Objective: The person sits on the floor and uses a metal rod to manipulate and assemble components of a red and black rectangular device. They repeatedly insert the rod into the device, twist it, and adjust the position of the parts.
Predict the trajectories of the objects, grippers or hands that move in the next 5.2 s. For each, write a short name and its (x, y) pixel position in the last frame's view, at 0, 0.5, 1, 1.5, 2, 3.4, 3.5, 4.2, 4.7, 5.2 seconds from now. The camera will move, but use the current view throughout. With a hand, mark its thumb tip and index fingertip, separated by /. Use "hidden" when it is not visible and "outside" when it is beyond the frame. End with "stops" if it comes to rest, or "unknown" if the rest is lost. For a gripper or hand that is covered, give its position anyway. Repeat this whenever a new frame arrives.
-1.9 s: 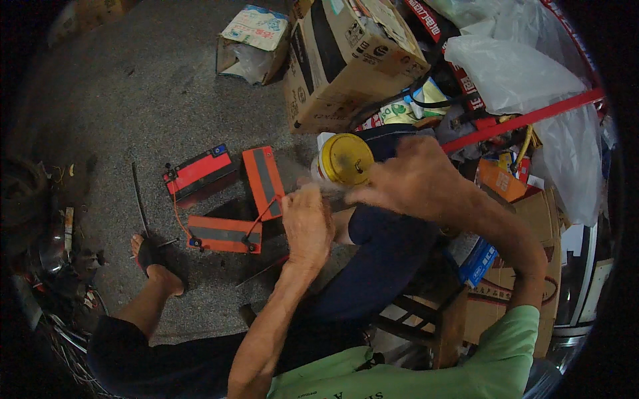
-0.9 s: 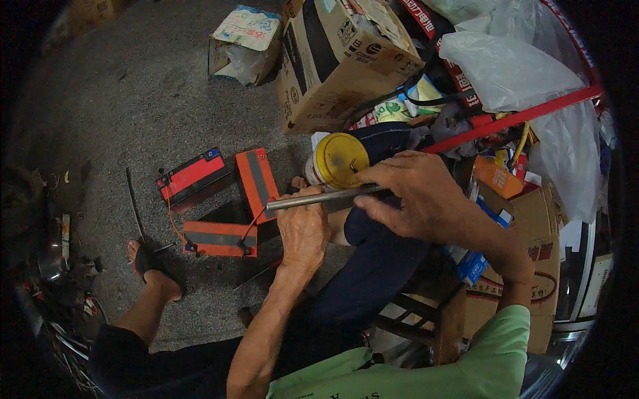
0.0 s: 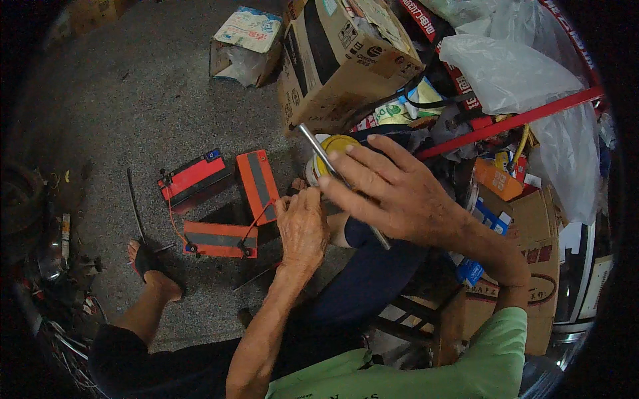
metal T-handle socket wrench: (341, 185) (334, 184) (328, 176) (350, 182) (350, 196) (288, 160) (283, 159) (293, 175) (286, 168) (291, 159)
left hand: (316, 208)/(319, 200) (314, 205)/(316, 196) (312, 206)/(316, 196) (319, 207)/(320, 197) (301, 218)/(292, 199) (168, 274)/(161, 247) (152, 263)/(145, 234) (147, 231)/(149, 197) (82, 216)/(77, 182) (95, 330)/(79, 309)
right hand: (361, 207)/(334, 179) (360, 175)/(373, 165) (363, 199)/(343, 178) (340, 200)/(335, 181) (326, 191)/(341, 178) (298, 152)/(293, 140) (292, 155)/(287, 144) (310, 177)/(311, 164) (293, 175)/(299, 167) (296, 163)/(304, 157)

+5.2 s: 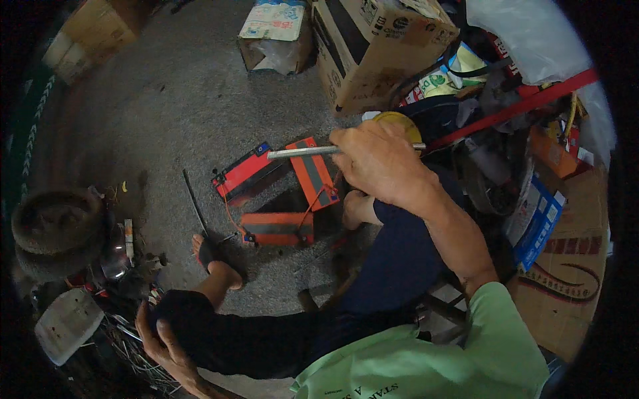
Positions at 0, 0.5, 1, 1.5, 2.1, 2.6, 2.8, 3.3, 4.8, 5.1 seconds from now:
metal T-handle socket wrench: (332, 151) (341, 135) (297, 213) (294, 213) (297, 199) (307, 196) (319, 218) (311, 242) (291, 244) (287, 251)
left hand: (157, 319)/(143, 302) (125, 208)/(107, 215) (197, 246)/(182, 228) (199, 253)/(183, 229) (204, 254)/(187, 232) (203, 254)/(188, 233) (248, 270)/(231, 236) (320, 251)/(281, 223) (303, 251)/(268, 229) (303, 255)/(269, 235)
right hand: (336, 154)/(345, 146) (320, 140)/(315, 144) (318, 220)/(308, 221) (313, 228)/(304, 240) (324, 211)/(317, 214) (345, 192)/(335, 192) (364, 206)/(348, 208) (330, 242)/(315, 240) (296, 248)/(290, 247) (298, 259)/(291, 256)

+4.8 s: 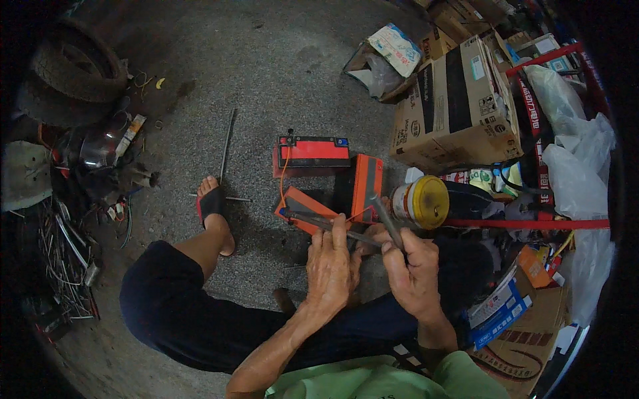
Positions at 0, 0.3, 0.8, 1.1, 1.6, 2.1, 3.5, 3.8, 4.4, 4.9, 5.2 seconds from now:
metal T-handle socket wrench: (365, 239) (356, 244) (318, 186) (324, 242) (336, 230) (327, 215) (323, 219) (329, 231) (319, 235) (270, 210) (291, 222)
left hand: (354, 251)/(338, 215) (350, 254)/(335, 221) (319, 222)/(313, 201) (327, 231)/(320, 217) (328, 229)/(326, 216) (320, 220)/(322, 211) (313, 231)/(324, 203) (312, 230)/(317, 209) (310, 223)/(310, 207) (308, 236)/(291, 213) (318, 233)/(302, 207)
right hand: (390, 243)/(380, 241) (384, 255)/(376, 249) (318, 204)/(328, 181) (295, 260)/(311, 252) (336, 183)/(351, 156) (382, 214)/(381, 159) (369, 361)/(361, 343) (390, 331)/(385, 307) (416, 267)/(414, 241) (298, 271)/(283, 257) (326, 259)/(331, 236)

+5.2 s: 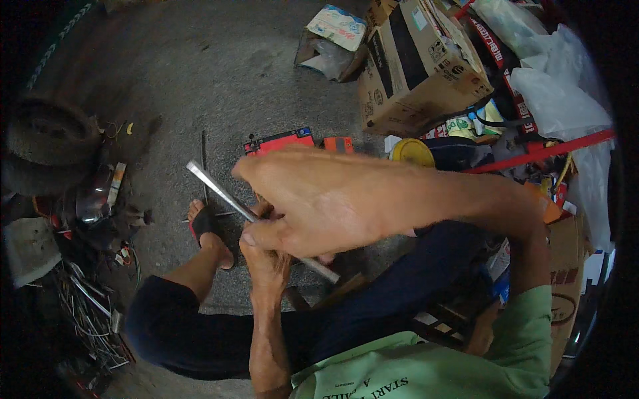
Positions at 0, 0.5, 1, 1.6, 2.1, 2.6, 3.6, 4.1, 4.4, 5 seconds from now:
metal T-handle socket wrench: (255, 217) (251, 245) (281, 228) (230, 252) (224, 235) (224, 245) (214, 239) (225, 228) (211, 234) (239, 110)
left hand: (293, 222)/(273, 203) (298, 226)/(288, 210) (281, 225)/(272, 191) (262, 215)/(252, 204) (256, 221)/(249, 201) (258, 217)/(239, 195) (247, 223)/(239, 211) (237, 217)/(229, 206) (239, 217)/(233, 205) (260, 127)/(259, 111)
right hand: (275, 241)/(280, 219) (298, 286)/(294, 262) (376, 156)/(361, 141) (379, 159)/(377, 154) (319, 227)/(320, 217) (266, 224)/(268, 212) (265, 220)/(268, 212) (283, 211)/(276, 199) (279, 212)/(281, 198) (346, 45)/(326, 78)

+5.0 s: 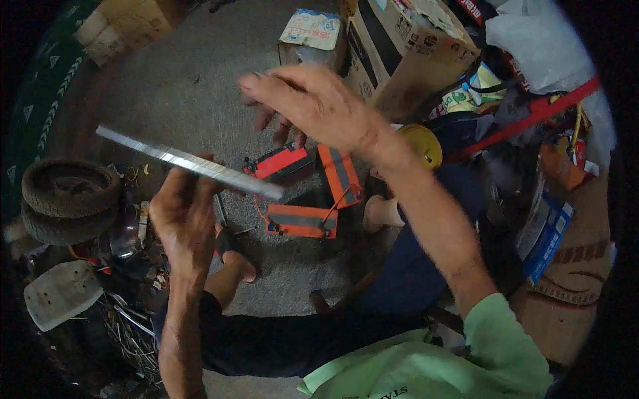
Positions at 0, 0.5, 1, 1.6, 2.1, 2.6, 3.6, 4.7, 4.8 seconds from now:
metal T-handle socket wrench: (192, 165) (250, 111) (246, 109) (241, 114) (241, 114) (236, 117) (225, 124) (197, 146) (197, 141)
left hand: (211, 174)/(211, 159) (251, 134)/(251, 130) (244, 130)/(245, 131) (245, 136)/(248, 133) (246, 134)/(248, 135) (245, 140)/(245, 140) (253, 168)/(246, 168) (227, 153)/(217, 144) (228, 151)/(217, 141)
right hand: (242, 86)/(254, 113) (230, 130)/(258, 138) (242, 116)/(250, 115) (240, 122)/(249, 120) (241, 124)/(250, 121) (242, 129)/(245, 124) (235, 135)/(234, 117) (155, 146)/(175, 137) (155, 148)/(175, 141)

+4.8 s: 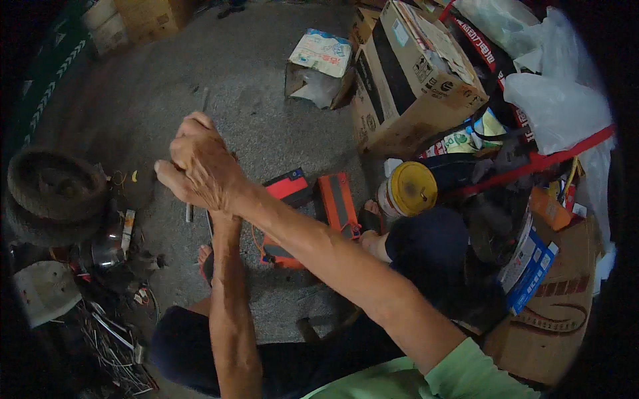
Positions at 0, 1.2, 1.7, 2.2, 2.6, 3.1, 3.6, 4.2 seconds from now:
metal T-handle socket wrench: (199, 165) (214, 161) (205, 159) (209, 166) (209, 165) (218, 157) (207, 166) (212, 162)
left hand: (228, 176)/(218, 163) (220, 157)/(223, 155) (213, 161)/(213, 148) (218, 163)/(213, 154) (219, 167)/(217, 162) (227, 168)/(222, 147) (226, 166)/(216, 163) (223, 169)/(218, 160)
right hand: (156, 172)/(177, 165) (231, 372)/(235, 359) (244, 334)/(249, 336) (246, 308)/(253, 320) (320, 298)/(328, 293) (329, 257)/(331, 245) stops

